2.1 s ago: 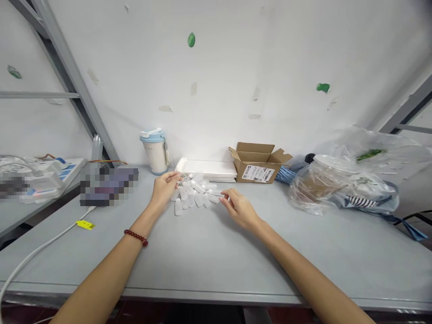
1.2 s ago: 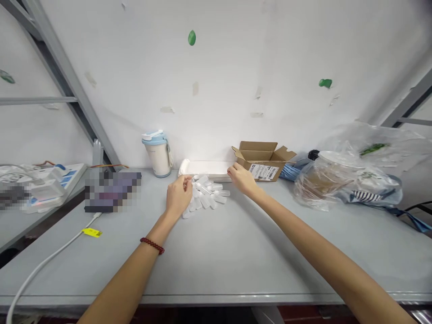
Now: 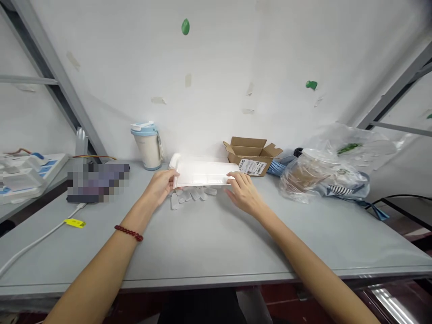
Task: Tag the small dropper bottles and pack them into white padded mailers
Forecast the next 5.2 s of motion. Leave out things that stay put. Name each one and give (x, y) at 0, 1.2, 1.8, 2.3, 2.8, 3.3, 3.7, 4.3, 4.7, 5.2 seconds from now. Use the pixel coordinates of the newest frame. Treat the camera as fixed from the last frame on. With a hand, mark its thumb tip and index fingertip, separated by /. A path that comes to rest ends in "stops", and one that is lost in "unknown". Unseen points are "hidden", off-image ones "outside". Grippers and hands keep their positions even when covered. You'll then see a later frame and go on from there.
white padded mailer: (205, 173) (241, 191) (244, 191) (244, 191) (248, 190) (248, 191) (247, 191) stops
small tagged dropper bottle: hidden hidden hidden hidden hidden hidden hidden hidden (168, 189) (169, 177)
left hand: (181, 175)/(182, 174) (181, 170)/(187, 172) (184, 169)/(190, 172) (188, 169)/(193, 174) (190, 169)/(194, 173) (189, 167)/(192, 174) (198, 183)/(201, 187) (175, 173)/(179, 173) (170, 181)/(171, 178) (176, 169)/(176, 168)
right hand: (227, 188)/(225, 184) (224, 196)/(220, 176) (225, 193)/(225, 174) (226, 192)/(225, 174) (230, 189)/(230, 174) (229, 190)/(229, 174) (227, 191)/(227, 175) (226, 194)/(223, 176) stops

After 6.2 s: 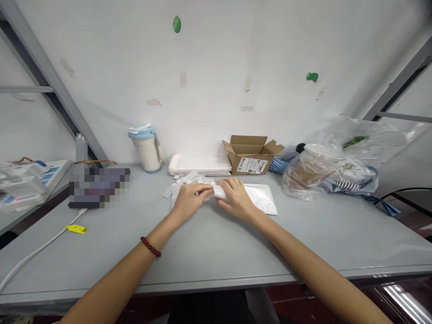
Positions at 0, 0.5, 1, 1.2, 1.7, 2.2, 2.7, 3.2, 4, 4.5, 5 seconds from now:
white padded mailer: (244, 197) (248, 197) (247, 193) (246, 193) (248, 195) (245, 195) (242, 194) (238, 196) (234, 191) (248, 190) (254, 197)
small tagged dropper bottle: hidden (182, 178) (195, 179) (202, 181) (204, 184) (210, 190) (208, 187) hidden hidden hidden hidden
left hand: (209, 189)/(212, 192) (178, 178)/(183, 174) (193, 177)/(193, 176) (199, 181)/(200, 180) (201, 183)/(201, 183) (209, 190)/(213, 190) (207, 187)/(207, 178) (213, 195)/(206, 197) (203, 180)/(203, 195) (216, 195)/(220, 195) (223, 208)/(220, 190)
right hand: (219, 199)/(215, 185) (228, 196)/(223, 179) (231, 195)/(222, 179) (229, 195)/(221, 180) (231, 195)/(223, 179) (227, 197)/(217, 183) (225, 200)/(216, 183) (218, 208)/(209, 189) (224, 201)/(212, 191) (223, 191)/(226, 185) (224, 192)/(234, 191)

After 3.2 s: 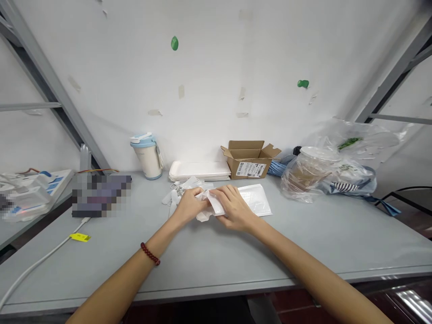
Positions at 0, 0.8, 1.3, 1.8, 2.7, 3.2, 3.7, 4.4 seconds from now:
white padded mailer: (236, 201) (233, 195) (246, 193) (252, 200) (252, 201) (256, 199) (252, 190) (255, 187)
left hand: (213, 200)/(206, 202) (202, 185)/(203, 200) (215, 199)/(219, 200) (223, 213)/(220, 195) (227, 217)/(229, 211) (226, 217)/(231, 211) (217, 204)/(223, 204) (203, 174)/(205, 176)
right hand: (217, 213)/(209, 194) (224, 206)/(212, 196) (223, 196)/(225, 190) (223, 196)/(234, 195) (246, 222)/(234, 195) (255, 209)/(240, 192) (246, 197)/(229, 186) (233, 202)/(220, 200)

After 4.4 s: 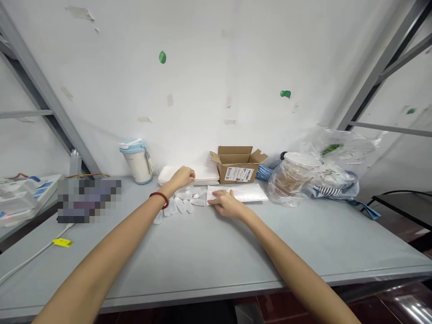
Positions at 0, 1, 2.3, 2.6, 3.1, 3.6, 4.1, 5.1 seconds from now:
white padded mailer: (190, 174) (197, 178) (227, 203) (227, 204) (229, 201) (228, 199) (230, 200) (225, 204)
small tagged dropper bottle: hidden hidden hidden (180, 185) (180, 175) (192, 184) (196, 188) (198, 198)
left hand: (192, 178)/(194, 180) (197, 193)/(204, 189) (176, 182)/(178, 180) (180, 186)/(181, 181) (180, 175)/(177, 169) (190, 181)/(187, 180) (193, 185)/(196, 186) (204, 200)/(201, 199)
right hand: (219, 205)/(207, 204) (218, 195)/(215, 180) (215, 213)/(206, 185) (213, 215)/(202, 190) (210, 205)/(207, 183) (210, 200)/(209, 182) (212, 199)/(211, 183) (207, 208)/(202, 191)

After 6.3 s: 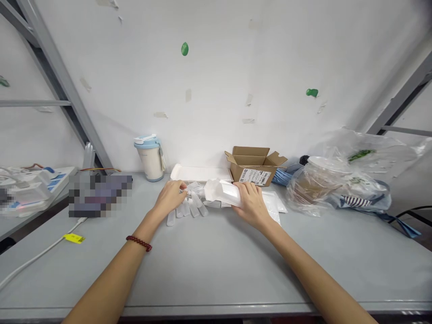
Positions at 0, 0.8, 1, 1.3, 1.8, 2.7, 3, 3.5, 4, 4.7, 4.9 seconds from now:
white padded mailer: (243, 198) (246, 200) (247, 201) (244, 200) (242, 200) (234, 202) (248, 202) (249, 201) (244, 204) (240, 203) (239, 204)
small tagged dropper bottle: (188, 189) (189, 181) (190, 179) (202, 186) (208, 189) hidden hidden hidden hidden hidden hidden
small tagged dropper bottle: hidden hidden hidden hidden hidden hidden hidden (181, 193) (211, 189) (213, 198) hidden
left hand: (185, 190)/(188, 190) (186, 179)/(186, 182) (187, 176)/(186, 179) (200, 183)/(199, 186) (208, 190)/(209, 194) (212, 195)/(208, 197) (179, 187)/(173, 190) (182, 193)/(170, 195) (212, 191)/(213, 188) (217, 198)/(216, 202) (215, 202)/(212, 204)
right hand: (236, 202)/(233, 186) (235, 202)/(233, 187) (235, 202)/(233, 187) (234, 203)/(232, 187) (230, 203)/(228, 188) (230, 205)/(225, 190) (237, 199)/(234, 186) (238, 200)/(234, 188) (232, 204)/(229, 190) (229, 206)/(224, 191) (228, 207)/(221, 192)

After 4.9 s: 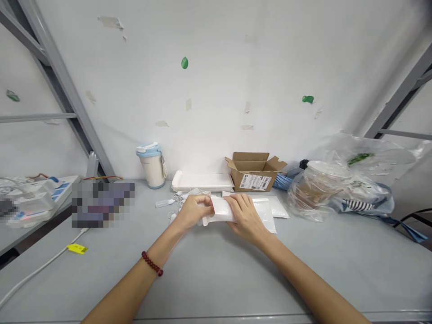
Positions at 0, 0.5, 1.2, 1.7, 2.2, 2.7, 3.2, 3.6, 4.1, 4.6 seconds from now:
white padded mailer: (240, 211) (231, 203) (231, 209) (240, 202) (260, 205) (262, 226) (261, 231) (261, 228) (258, 224) (257, 221)
left hand: (217, 209)/(213, 211) (215, 205)/(208, 189) (214, 206)/(210, 211) (213, 193)/(215, 206) (228, 211)/(229, 216) (231, 221)/(229, 212) (229, 231)/(227, 216) (226, 223)/(226, 212) (226, 229)/(230, 226) (225, 230)/(231, 229)
right hand: (229, 214)/(222, 198) (235, 207)/(221, 196) (232, 212)/(220, 204) (236, 209)/(226, 203) (237, 198)/(240, 204) (233, 206)/(232, 202) (255, 203)/(254, 198) (268, 201)/(274, 198) (267, 199)/(273, 195) (270, 198)/(276, 200)

